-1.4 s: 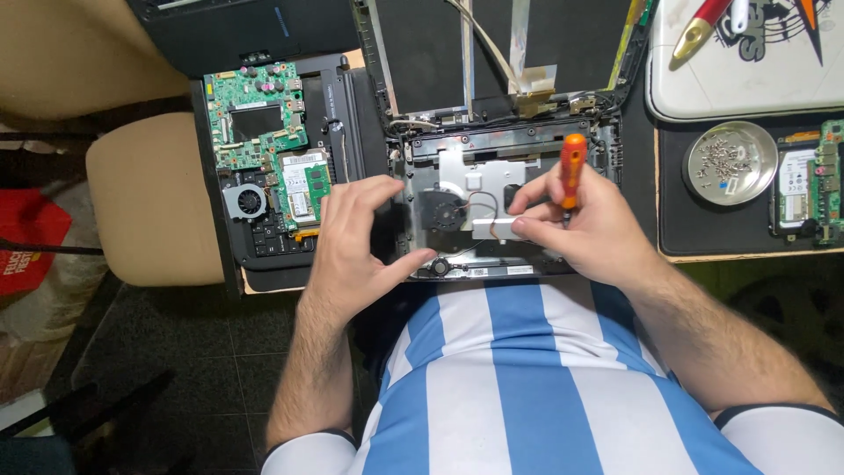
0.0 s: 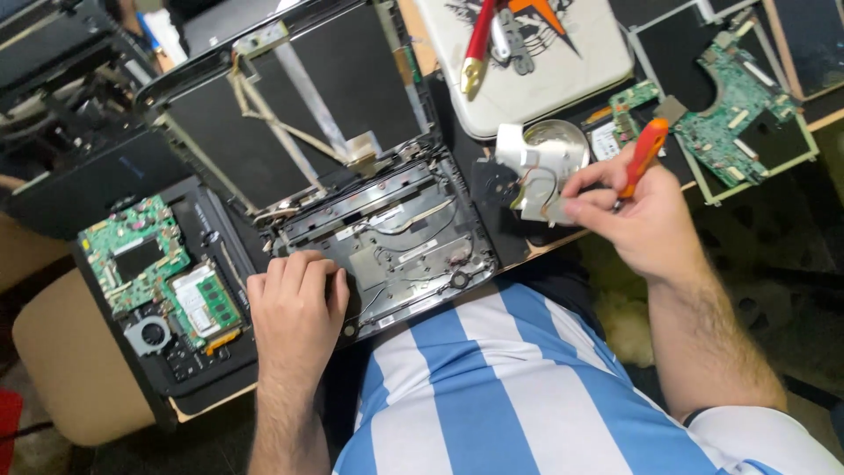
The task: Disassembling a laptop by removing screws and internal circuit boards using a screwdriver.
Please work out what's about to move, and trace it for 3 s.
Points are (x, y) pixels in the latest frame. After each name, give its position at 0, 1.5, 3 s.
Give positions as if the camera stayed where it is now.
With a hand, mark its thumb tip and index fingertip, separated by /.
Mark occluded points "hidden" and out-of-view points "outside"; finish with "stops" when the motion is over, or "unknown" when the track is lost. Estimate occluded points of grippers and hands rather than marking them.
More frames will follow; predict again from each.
metal heatsink plate with black fan: (530, 178) (635, 119) (580, 141)
orange-handled screwdriver: (641, 158) (734, 143) (469, 53)
left hand: (338, 271)/(331, 270) (523, 199)/(517, 200) (120, 212)/(116, 169)
right hand: (569, 211)/(616, 190) (652, 160)/(688, 160) (435, 94)/(451, 92)

